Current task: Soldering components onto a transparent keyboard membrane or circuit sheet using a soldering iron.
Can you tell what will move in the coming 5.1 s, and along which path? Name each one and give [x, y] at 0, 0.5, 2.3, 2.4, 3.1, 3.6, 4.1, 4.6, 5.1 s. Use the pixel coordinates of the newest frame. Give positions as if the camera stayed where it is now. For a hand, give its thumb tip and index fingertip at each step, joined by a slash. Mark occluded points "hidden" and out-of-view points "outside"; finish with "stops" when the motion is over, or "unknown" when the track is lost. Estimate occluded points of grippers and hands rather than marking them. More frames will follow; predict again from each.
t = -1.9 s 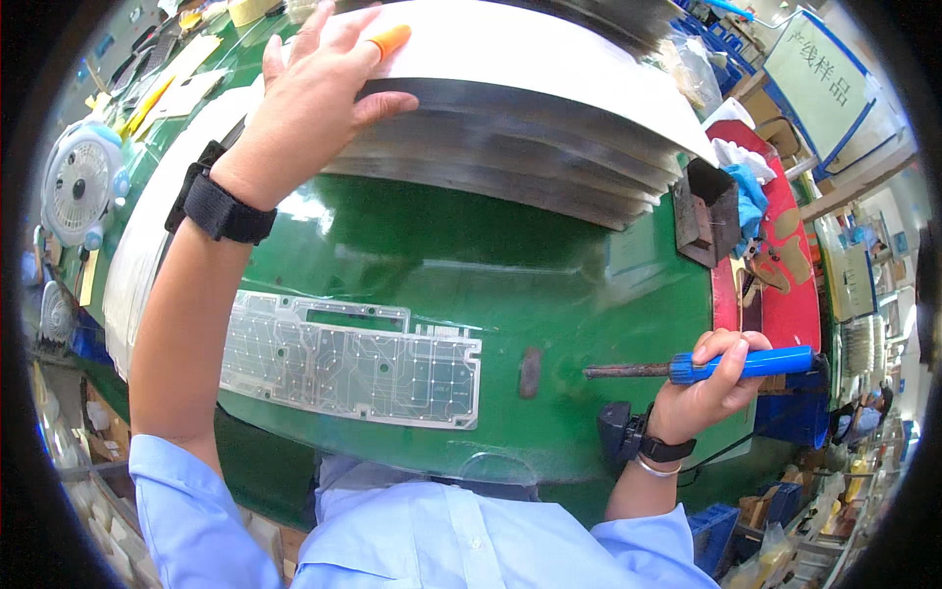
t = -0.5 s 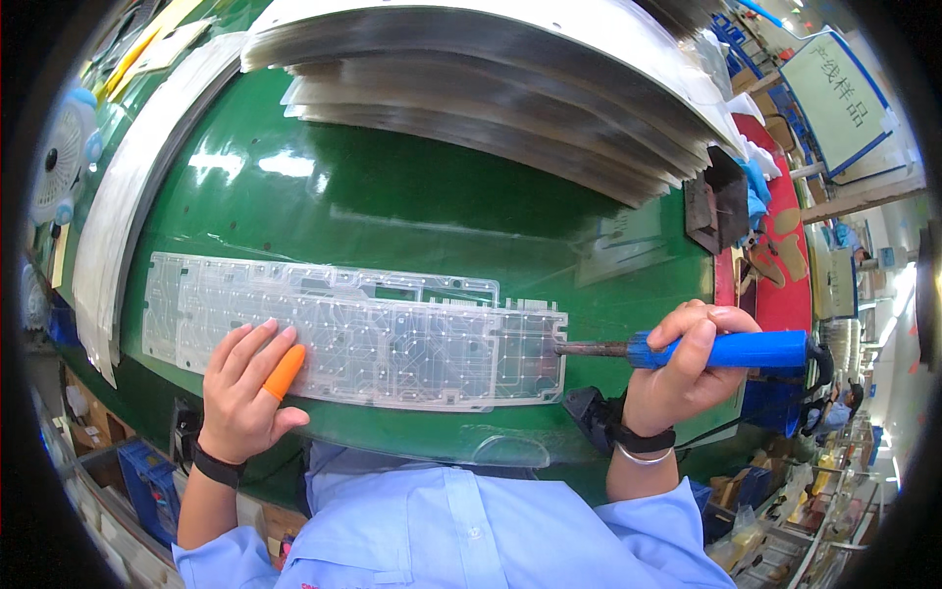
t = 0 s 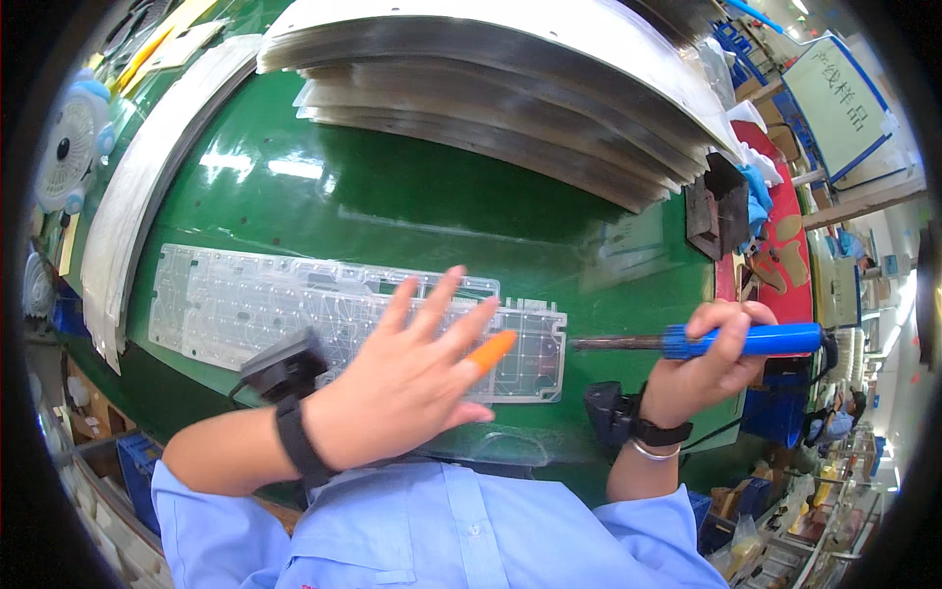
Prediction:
blue-handled soldering iron: [689, 342] [704, 350] [693, 346] [693, 346] [698, 359] [663, 357] [656, 347] [704, 347] [706, 350]
transparent keyboard membrane sheet: [368, 331] [374, 327] [361, 350] [361, 350] hidden hidden hidden hidden hidden
transparent keyboard membrane sheet: hidden hidden [580, 40] [582, 54] [369, 334] [360, 338] [359, 334] [367, 335] [371, 337]
left hand: [480, 406]/[479, 348] [522, 404]/[517, 363] [360, 2]/outside [340, 1]/outside [307, 379]/[297, 356] [312, 401]/[288, 359] [432, 425]/[416, 372] [525, 417]/[517, 371] [462, 423]/[456, 358]
right hand: [742, 312]/[746, 301] [759, 330]/[756, 320] [721, 319]/[723, 314] [721, 318]/[724, 313] [735, 338]/[748, 333] [685, 329]/[709, 319] [684, 318]/[706, 308] [754, 327]/[753, 319] [753, 326]/[752, 319]

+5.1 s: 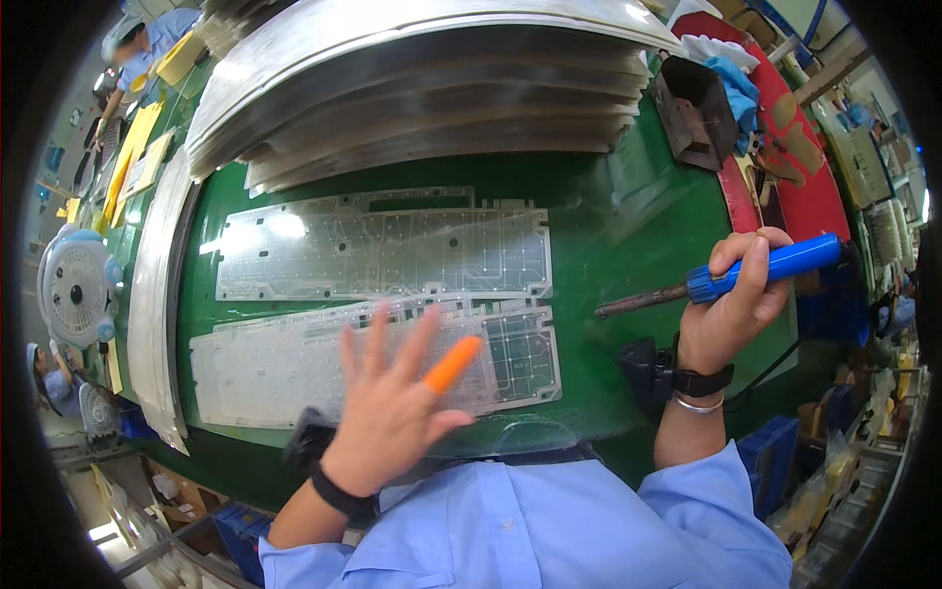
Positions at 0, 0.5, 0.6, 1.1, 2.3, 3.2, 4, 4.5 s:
blue-handled soldering iron: [714, 281] [712, 277] [710, 274] [722, 283] [723, 286] [736, 279] [732, 266] [718, 298]
transparent keyboard membrane sheet: [374, 364] [339, 377] [339, 377] [339, 377] [339, 377] hidden hidden hidden
transparent keyboard membrane sheet: [383, 249] [383, 249] [383, 249] [380, 253] [375, 239] [380, 365] [396, 367] [399, 375]
left hand: [476, 421]/[461, 360] [352, 359]/[324, 307] [335, 307]/[306, 252] [326, 298]/[318, 223] [322, 275]/[331, 225] [336, 407]/[336, 384] [362, 422]/[360, 394] [389, 434]/[385, 404]
right hand: [761, 238]/[760, 228] [758, 236]/[755, 226] [758, 233]/[754, 223] [768, 245]/[762, 233] [772, 250]/[764, 238] [790, 245]/[785, 233] [781, 229]/[777, 217] [780, 254]/[778, 238]

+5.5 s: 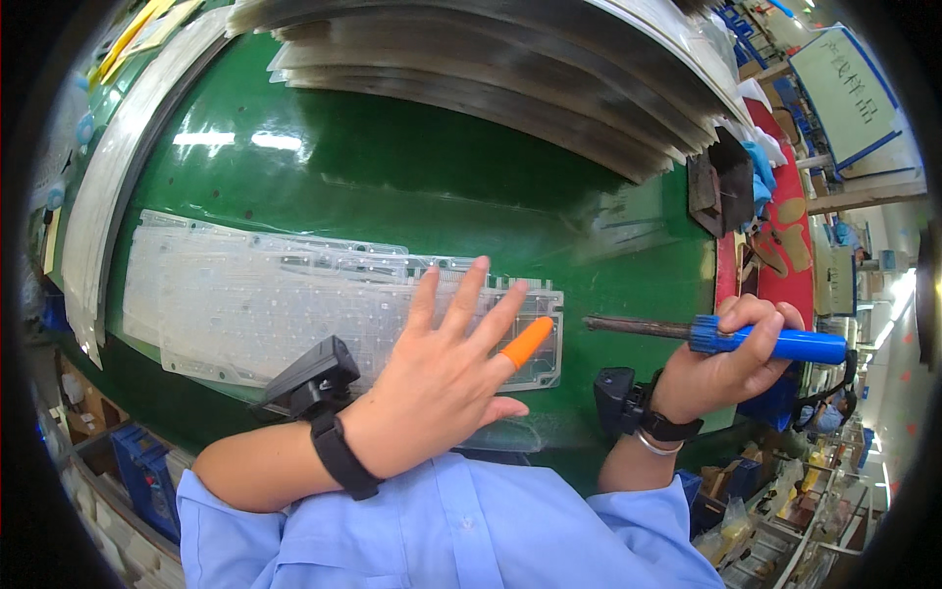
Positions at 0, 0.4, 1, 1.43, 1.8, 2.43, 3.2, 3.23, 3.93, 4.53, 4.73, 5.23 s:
blue-handled soldering iron: [712, 334] [711, 341] [710, 340] [711, 335] [703, 323] [702, 326] [697, 333] [699, 331] [696, 319] [698, 312] [696, 314] [707, 316]
transparent keyboard membrane sheet: [356, 320] [366, 320] [299, 314] [288, 371] [222, 374] [123, 143] [117, 158] stops
left hand: [511, 411]/[525, 338] [524, 397]/[512, 354] [300, 394]/[294, 302] [321, 450]/[310, 342] [182, 383]/[188, 359] [157, 155]/[135, 144] [475, 6]/outside [475, 6]/outside outside outside outside outside
right hand: [775, 313]/[773, 297] [771, 320]/[764, 307] [770, 323]/[758, 313] [747, 317]/[744, 309] [741, 306]/[740, 296] [744, 306]/[738, 296] [740, 308]/[739, 298] [741, 308]/[739, 298] [743, 298]/[739, 283] [734, 290]/[733, 283] stops

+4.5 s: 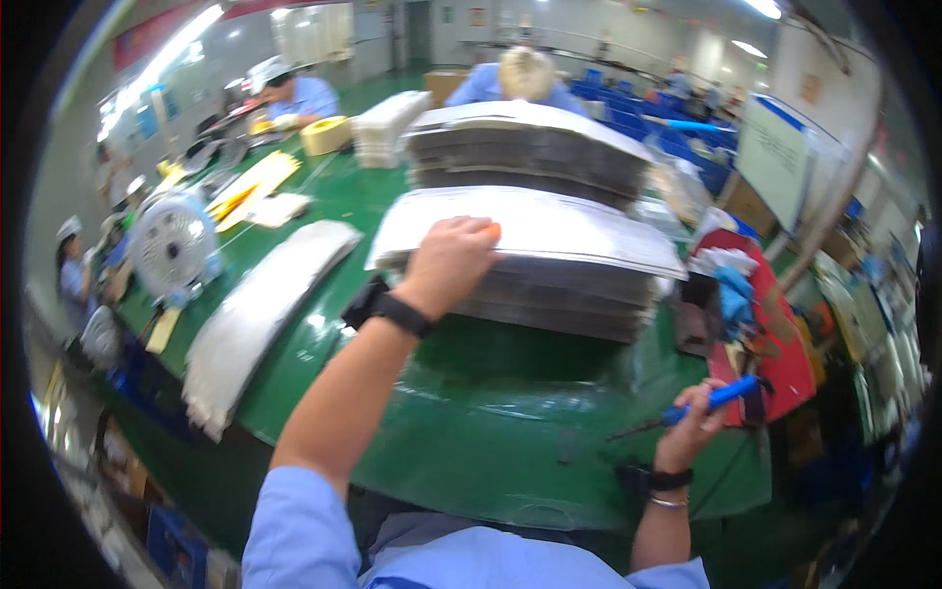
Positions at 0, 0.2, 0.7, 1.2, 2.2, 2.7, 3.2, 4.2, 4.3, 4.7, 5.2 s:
blue-handled soldering iron: [683, 412] [678, 413] [682, 410] [671, 398] [679, 411] [689, 415] [701, 413] [623, 417] [623, 415] [678, 419] [685, 429]
transparent keyboard membrane sheet: [530, 225] [530, 225] [530, 225] [530, 225] [530, 225] [534, 223] [464, 402] [445, 448] [445, 445] [450, 439] [419, 437]
right hand: [705, 386]/[706, 382] [700, 386]/[702, 384] [692, 388]/[697, 383] [674, 377]/[680, 374] [700, 385]/[703, 381] [715, 388]/[717, 385] [733, 385]/[736, 384] [647, 389]/[663, 379] [643, 390]/[659, 379] [717, 389]/[722, 379] [728, 400]/[730, 389]

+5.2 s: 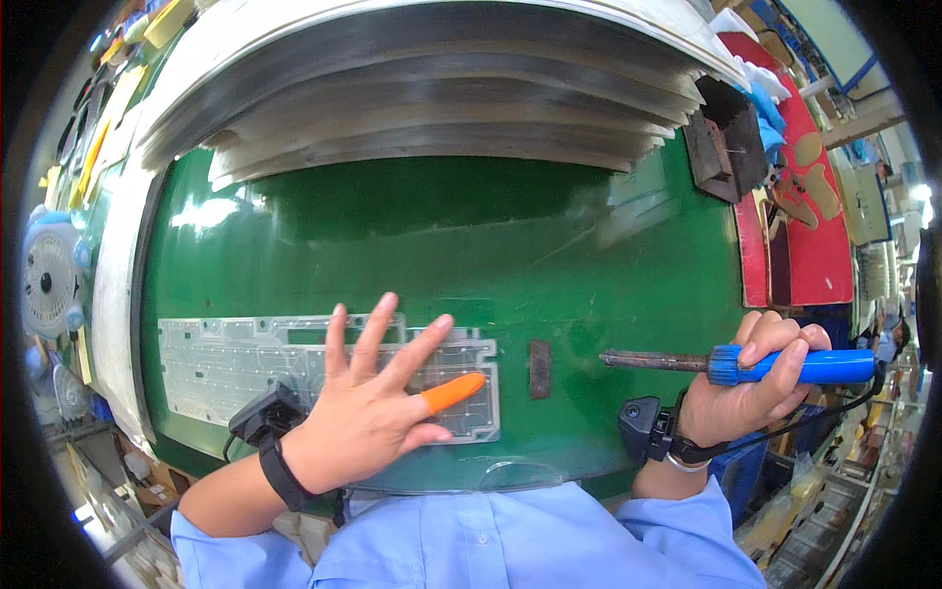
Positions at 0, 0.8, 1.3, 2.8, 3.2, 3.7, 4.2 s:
blue-handled soldering iron: [732, 365] [730, 355] [727, 352] [652, 415] [723, 367] [727, 363] [741, 405]
transparent keyboard membrane sheet: [324, 377] [293, 329] [293, 329] [293, 329] [293, 329] [293, 329] hidden
transparent keyboard membrane sheet: hidden outside outside [344, 394] [362, 379] [350, 382] [297, 399]
left hand: [457, 445]/[463, 389] [288, 46]/outside [262, 32]/[258, 14] [412, 500]/[382, 420] [525, 458]/[520, 396] [514, 455]/[509, 401] [317, 424]/[280, 366]
right hand: [805, 345]/[806, 319] [786, 329]/[786, 321] [781, 323]/[784, 315] [706, 391]/[735, 364] [801, 347]/[798, 321] [805, 344]/[801, 320] [816, 399]/[827, 363]

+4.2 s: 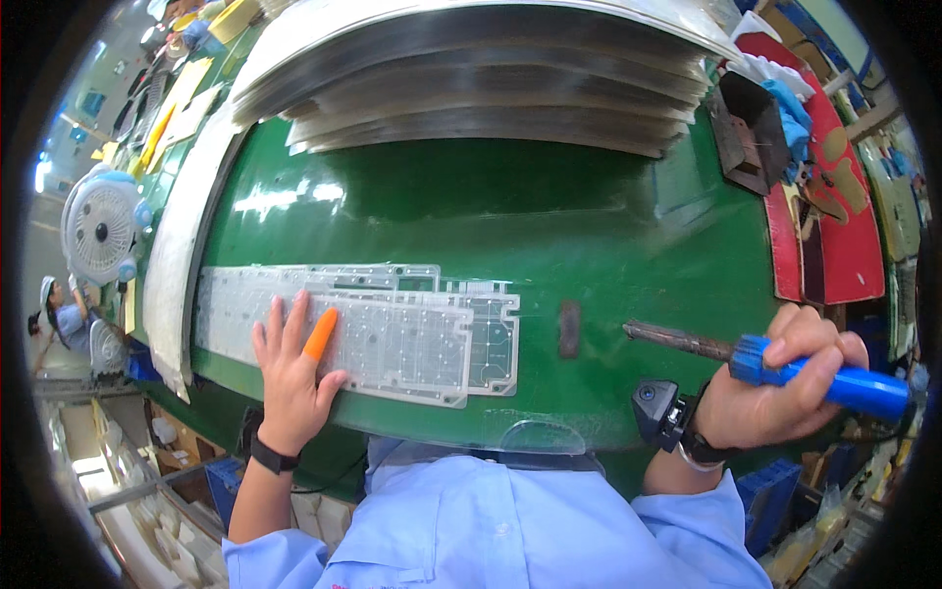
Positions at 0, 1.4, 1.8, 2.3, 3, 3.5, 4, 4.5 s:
blue-handled soldering iron: [757, 361] [780, 293] [765, 287] [748, 294] [755, 284] [747, 316] [756, 342] [809, 354]
transparent keyboard membrane sheet: [339, 339] [329, 356] [342, 326] [326, 318] [326, 318] hidden hidden hidden
transparent keyboard membrane sheet: hidden hidden outside outside [471, 45] [413, 339] [404, 333] [412, 351]
left hand: [353, 371]/[329, 316] [351, 408]/[356, 391] [402, 409]/[388, 355] [424, 29]/outside [299, 56]/[287, 35] [353, 377]/[354, 362] [331, 364]/[325, 346] [338, 387]/[333, 367]
right hand: [834, 352]/[843, 316] [843, 265]/[830, 266] [833, 251]/[825, 239] [802, 257]/[797, 247] [806, 248]/[802, 242] [821, 287]/[825, 261] [855, 331]/[861, 302] [891, 360]/[894, 330]

